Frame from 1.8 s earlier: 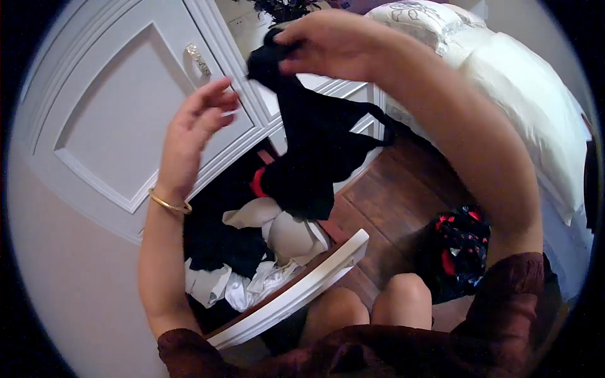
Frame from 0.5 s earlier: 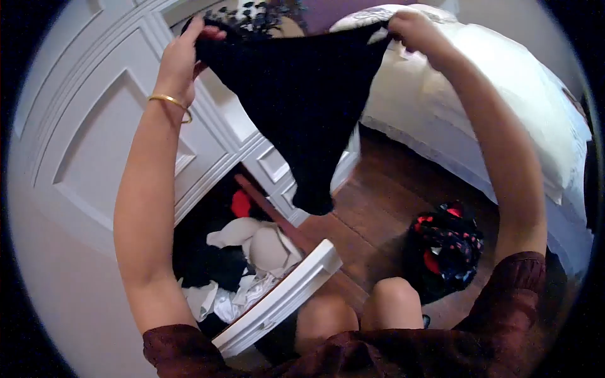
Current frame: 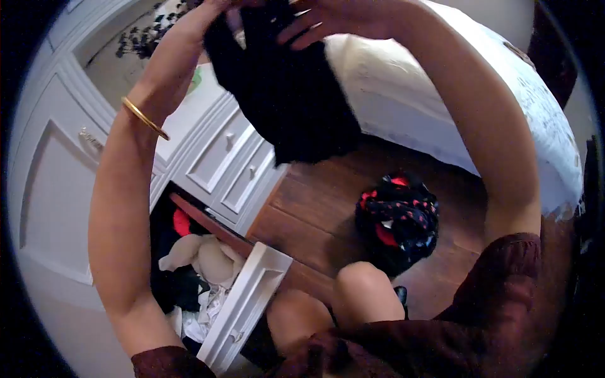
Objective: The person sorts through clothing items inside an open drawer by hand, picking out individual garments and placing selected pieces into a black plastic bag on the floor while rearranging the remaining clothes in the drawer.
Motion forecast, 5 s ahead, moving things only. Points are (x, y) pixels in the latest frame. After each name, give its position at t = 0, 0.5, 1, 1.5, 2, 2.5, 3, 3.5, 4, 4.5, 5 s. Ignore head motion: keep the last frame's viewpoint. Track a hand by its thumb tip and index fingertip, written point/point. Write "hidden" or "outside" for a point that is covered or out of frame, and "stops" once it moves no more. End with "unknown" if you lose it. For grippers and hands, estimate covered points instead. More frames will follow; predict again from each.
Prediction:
black panties with side straps: (284, 90) (370, 138) (410, 186) (400, 193) (401, 196) (397, 193) hidden hidden hidden hidden hidden
black scalloped briefs: (178, 286) (178, 286) (178, 286) (178, 286) (178, 286) (178, 286) (178, 286) (158, 293) (70, 177) (69, 204) (73, 187)
black underwear with label: hidden hidden hidden hidden hidden hidden (187, 290) (187, 290) (198, 215) (267, 74) (241, 228)
left hand: outside (362, 173)/(358, 155) (390, 167)/(391, 164) (393, 174)/(389, 172) (386, 189)/(388, 180) (396, 173)/(392, 172) (383, 205)/(381, 196) (143, 279)/(142, 268) (26, 169)/(35, 150) (42, 173)/(52, 156) (33, 125)/(48, 98)
right hand: outside/(267, 4) (385, 33)/(374, 26) (423, 190)/(419, 163) (411, 226)/(400, 204) (415, 232)/(405, 213) (406, 224)/(402, 202) (402, 219)/(399, 188) (257, 181)/(243, 164) (156, 221)/(142, 212) (264, 68)/(251, 66) (220, 219)/(173, 206)

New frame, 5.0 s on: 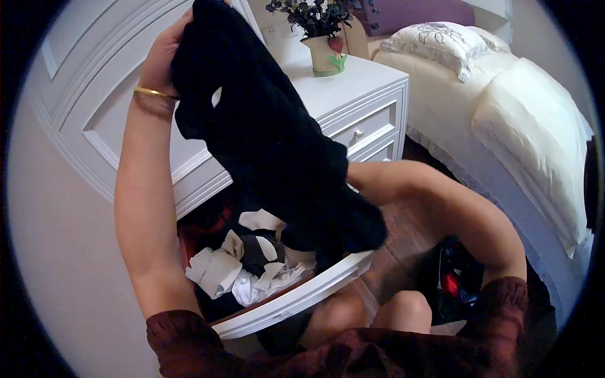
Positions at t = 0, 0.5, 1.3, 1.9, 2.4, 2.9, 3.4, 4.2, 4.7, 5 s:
black scalloped briefs: (251, 104) (344, 86) (487, 118) (504, 184) (467, 275) (450, 306) (450, 306) (450, 306) (450, 306) (456, 305)
black underwear with label: (345, 222) (321, 229) (321, 229) (321, 229) (321, 229) (321, 229) (303, 145) (213, 167) hidden hidden
left hand: (192, 14)/outside outside (405, 72)/(411, 78) (487, 151)/(491, 151) (344, 168)/(352, 154) (285, 222)/(299, 193) (275, 101)/(291, 92) (193, 109)/(200, 99) (276, 199)/(286, 184) (395, 214)/(409, 201)
right hand: (353, 209)/(311, 175) (407, 81)/(395, 76) (508, 35)/(502, 46) (491, 177)/(481, 154) (490, 267)/(487, 254) (434, 213)/(423, 198) (330, 194)/(318, 163) (449, 180)/(439, 171) (421, 336)/(433, 329) (434, 339)/(436, 335)

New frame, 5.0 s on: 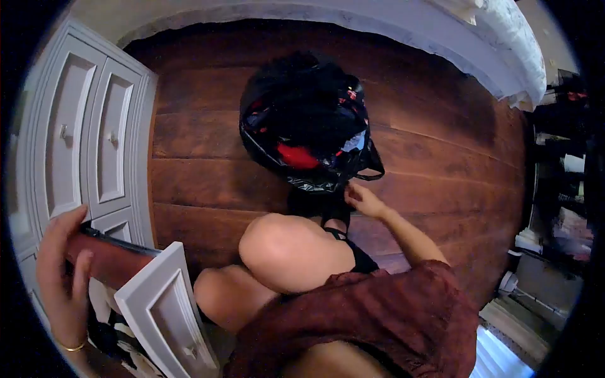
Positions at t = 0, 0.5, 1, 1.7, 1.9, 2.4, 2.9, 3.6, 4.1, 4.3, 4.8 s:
black scalloped briefs: (317, 204) (269, 51) (47, 102) hidden hidden (37, 168) hidden (31, 161) outside outside (349, 65)
left hand: (82, 259)/(75, 218) (285, 214)/(300, 116) unknown

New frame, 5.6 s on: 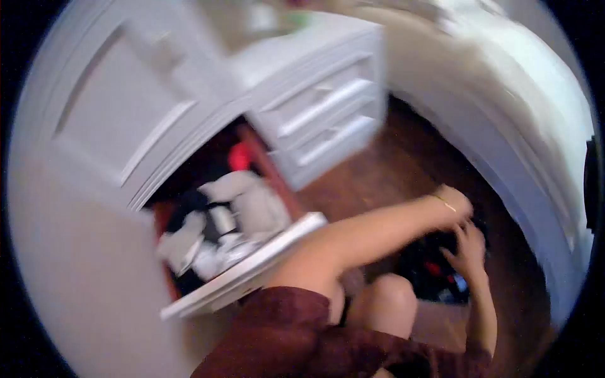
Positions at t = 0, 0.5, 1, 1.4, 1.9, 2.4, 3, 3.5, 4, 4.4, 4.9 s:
round black bra pad: hidden hidden (159, 192) (159, 192) (183, 196) (196, 146) (454, 225) hidden hidden hidden hidden
beige bra: (251, 198) (251, 198) (246, 186) (252, 198) (243, 202) (252, 200) stops
left hand: (456, 225)/(453, 219) (190, 180)/(192, 167) (223, 256)/(226, 232) (218, 227)/(216, 204) (189, 195)/(190, 191) (198, 155)/(201, 141) (223, 183)/(230, 175) (215, 205)/(218, 179) (215, 208)/(216, 181) (183, 188)/(175, 175) (223, 165)/(217, 161)
right hand: (447, 250)/(456, 225) (363, 180)/(345, 143) (245, 227)/(230, 221) (227, 198)/(228, 193) (216, 213)/(206, 200) (212, 152)/(212, 147) (463, 227)/(466, 233) (446, 217)/(451, 208) (432, 214)/(437, 199) (384, 164)/(374, 140) (243, 237)/(235, 214)

